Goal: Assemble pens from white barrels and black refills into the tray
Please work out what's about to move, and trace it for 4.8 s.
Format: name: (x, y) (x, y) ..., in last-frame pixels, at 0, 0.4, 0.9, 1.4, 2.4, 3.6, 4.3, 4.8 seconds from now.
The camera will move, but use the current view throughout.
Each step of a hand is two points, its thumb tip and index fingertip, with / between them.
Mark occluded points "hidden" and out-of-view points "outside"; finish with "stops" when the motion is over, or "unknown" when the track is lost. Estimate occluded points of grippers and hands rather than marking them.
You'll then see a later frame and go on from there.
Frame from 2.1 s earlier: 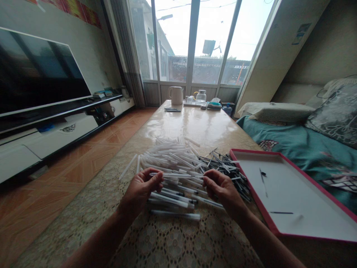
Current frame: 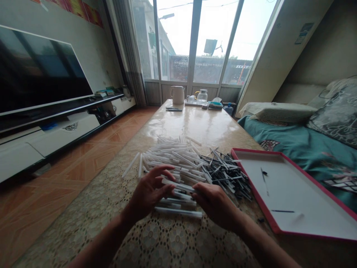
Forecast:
white pen barrel: (180, 186) (187, 199) (185, 196) (185, 196) (193, 175) (179, 177) stops
left hand: (176, 185)/(176, 171) (184, 200)/(186, 201) (182, 196)/(170, 211) (182, 193)/(171, 203) (170, 169)/(168, 156) (171, 175)/(168, 175) stops
right hand: (194, 195)/(194, 199) (193, 204)/(196, 218) (189, 203)/(195, 206) (189, 199)/(195, 205) (200, 181)/(204, 188) (198, 185)/(196, 181) (199, 184)/(199, 181) (201, 181)/(201, 193)

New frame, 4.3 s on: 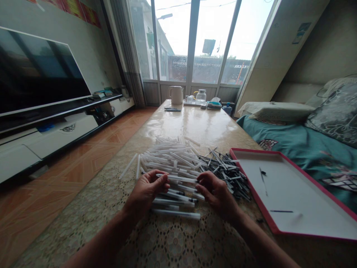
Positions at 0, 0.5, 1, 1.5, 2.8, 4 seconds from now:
left hand: (169, 177)/(166, 176) (171, 178)/(167, 177) (170, 177)/(167, 176) (165, 174)/(162, 173) (158, 176)/(158, 174) (177, 183)/(175, 177)
right hand: (197, 185)/(197, 182) (200, 182)/(199, 194) (197, 184)/(197, 184) (200, 180)/(203, 179) (214, 172)/(211, 168) (195, 192)/(193, 195)

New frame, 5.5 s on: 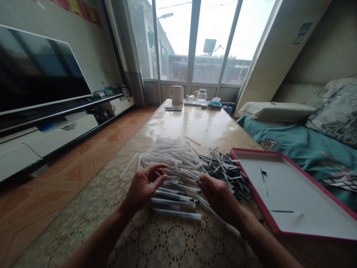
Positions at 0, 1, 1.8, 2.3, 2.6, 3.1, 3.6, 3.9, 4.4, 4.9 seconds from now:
white pen barrel: (191, 176) (178, 179) (178, 179) (179, 180) (179, 180) (179, 179) (178, 178) (178, 179) (154, 162) hidden
left hand: (169, 177)/(169, 167) (173, 179)/(171, 177) (174, 179)/(172, 177) (175, 178)/(173, 178) (175, 179)/(173, 178) (174, 179)/(172, 178) (173, 178)/(170, 176) (174, 179)/(172, 177) (151, 163)/(150, 161) (157, 165)/(152, 152)
right hand: (200, 184)/(199, 189) (199, 185)/(200, 187) (199, 185)/(198, 182) (201, 182)/(201, 195) (200, 182)/(199, 192) (200, 182)/(199, 190) (201, 180)/(201, 181) (198, 183)/(200, 185) (223, 164)/(228, 160) (217, 169)/(218, 165)

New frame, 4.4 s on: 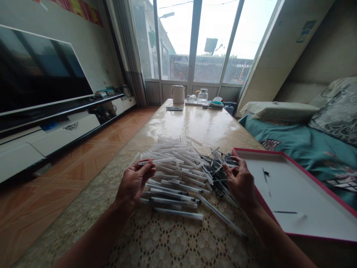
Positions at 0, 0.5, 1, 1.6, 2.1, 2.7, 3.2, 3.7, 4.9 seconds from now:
white pen barrel: hidden hidden hidden (182, 177) (186, 191) (189, 198) (197, 179) (183, 186) (180, 179)
left hand: (153, 163)/(151, 160) (159, 165)/(153, 152) (170, 175)/(171, 169) (171, 178)/(173, 170) (181, 194)/(180, 193) (184, 196)/(171, 208) (166, 172)/(165, 159) (183, 185)/(182, 184) (175, 177)/(173, 177)
right hand: (225, 164)/(230, 160) (219, 169)/(220, 166) (199, 191)/(198, 191) (206, 179)/(203, 180) (196, 195)/(196, 197) (192, 202)/(200, 207) (202, 184)/(203, 189) (199, 186)/(196, 194) (201, 184)/(201, 190)

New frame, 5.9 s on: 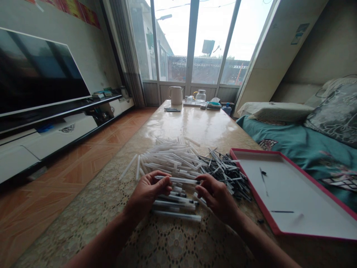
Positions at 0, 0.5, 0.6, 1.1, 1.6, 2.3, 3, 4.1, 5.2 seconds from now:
white pen barrel: (177, 179) (177, 181) (176, 180) (173, 177) (161, 162) hidden hidden hidden hidden
white pen barrel: hidden hidden hidden hidden hidden hidden (182, 191) (182, 198) (193, 179)
left hand: (173, 179)/(170, 179) (172, 179)/(170, 179) (171, 179)/(169, 179) (169, 177)/(166, 176) (160, 169)/(157, 159) (154, 167)/(148, 158) (177, 193)/(177, 191) (179, 188)/(166, 208) (164, 176)/(165, 165)
right hand: (198, 186)/(196, 185) (199, 182)/(196, 192) (198, 182)/(197, 191) (200, 181)/(199, 184) (221, 167)/(221, 159) (188, 203)/(188, 200) (193, 195)/(190, 190) (187, 200)/(195, 204) (203, 182)/(205, 187)

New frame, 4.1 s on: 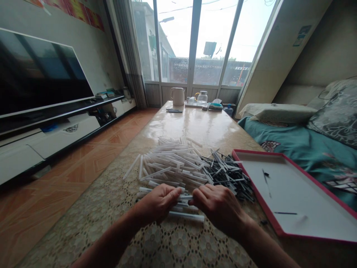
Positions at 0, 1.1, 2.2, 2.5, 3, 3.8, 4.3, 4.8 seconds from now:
white pen barrel: (186, 197) (196, 179) (181, 179) (180, 179) (181, 179) (182, 181) (182, 180) (180, 178)
left hand: (183, 188)/(170, 206) (168, 175)/(169, 165) (174, 179)/(171, 178) (173, 179)/(169, 178) (174, 179)/(171, 177) (175, 180)/(172, 178) (175, 179)/(171, 178) (173, 178)/(168, 177)
right hand: (190, 199)/(198, 204) (206, 182)/(209, 187) (203, 183)/(204, 196) (200, 188)/(200, 187) (203, 182)/(202, 192) (203, 183)/(202, 194) (201, 184)/(200, 189) (201, 183)/(202, 185)

